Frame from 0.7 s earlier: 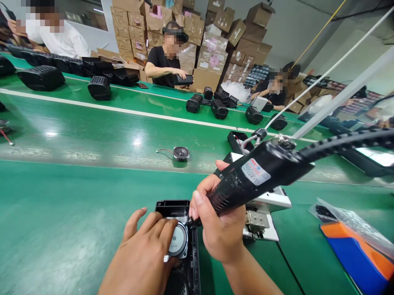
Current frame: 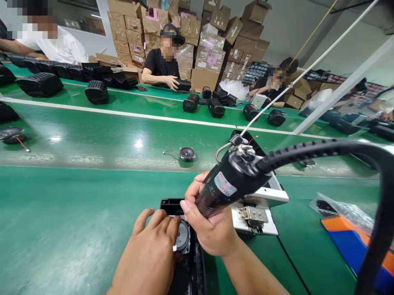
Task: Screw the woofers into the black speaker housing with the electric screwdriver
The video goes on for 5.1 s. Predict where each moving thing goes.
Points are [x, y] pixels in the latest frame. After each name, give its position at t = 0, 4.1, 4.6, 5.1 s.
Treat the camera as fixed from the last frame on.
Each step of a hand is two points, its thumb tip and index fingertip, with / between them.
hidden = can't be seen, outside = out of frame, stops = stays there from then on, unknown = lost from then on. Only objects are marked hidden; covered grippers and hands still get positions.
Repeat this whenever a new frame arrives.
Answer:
black electric screwdriver: [227, 182] [388, 234] hidden [305, 273]
left hand: [165, 249]/[180, 229] outside/[185, 281] outside/[186, 281] outside/[188, 278]
right hand: [182, 202]/[196, 186] [285, 227]/[322, 197] outside/[317, 246] [210, 258]/[233, 219]

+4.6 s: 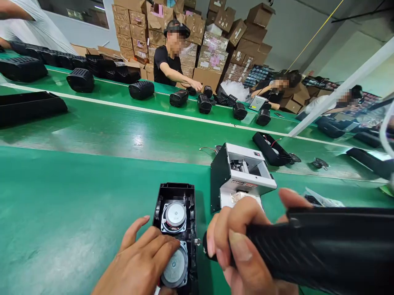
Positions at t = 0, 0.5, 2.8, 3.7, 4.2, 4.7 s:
black electric screwdriver: [320, 248] [277, 221] [345, 191] [269, 225] [257, 227] outside
left hand: [157, 278]/[181, 253] [154, 280]/[183, 251] [170, 226]/[182, 208] [164, 230]/[180, 207] [165, 231]/[179, 204] [166, 237]/[168, 204]
right hand: [243, 230]/[284, 193] [204, 220]/[225, 191] [270, 190]/[300, 176] [200, 212]/[220, 191] [189, 218]/[206, 204] [277, 217]/[297, 208]

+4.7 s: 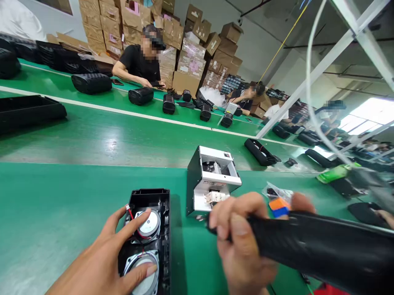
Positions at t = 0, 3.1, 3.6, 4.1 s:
black electric screwdriver: [314, 244] [354, 226] [322, 235] outside
black speaker housing: [147, 247] hidden outside outside
round silver woofer: [148, 224] hidden [146, 265] [148, 267]
round silver woofer: [142, 275] hidden [84, 280] [86, 286]
right hand: [231, 213]/[245, 203] [252, 194]/[299, 179] [243, 216]/[272, 204] outside

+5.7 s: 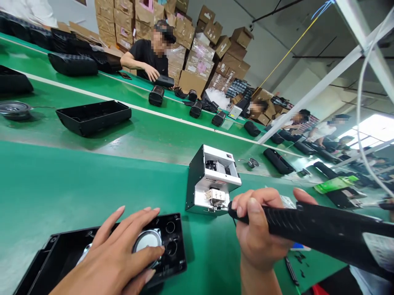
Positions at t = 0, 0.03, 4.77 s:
black electric screwdriver: [323, 231] [317, 229] [358, 287]
right hand: [248, 195]/[291, 190] [246, 195]/[286, 190] [261, 229]/[337, 227]

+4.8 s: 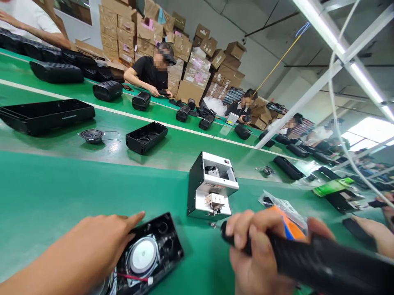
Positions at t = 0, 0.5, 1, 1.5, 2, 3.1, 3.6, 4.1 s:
black electric screwdriver: [323, 264] [282, 194] [249, 251] [241, 233] [247, 233] [304, 202] [279, 231] [251, 264]
right hand: [252, 224]/[309, 219] [233, 194]/[256, 185] [218, 238]/[251, 224] [195, 224]/[215, 207] [186, 231]/[205, 215] [237, 190]/[259, 183] unknown

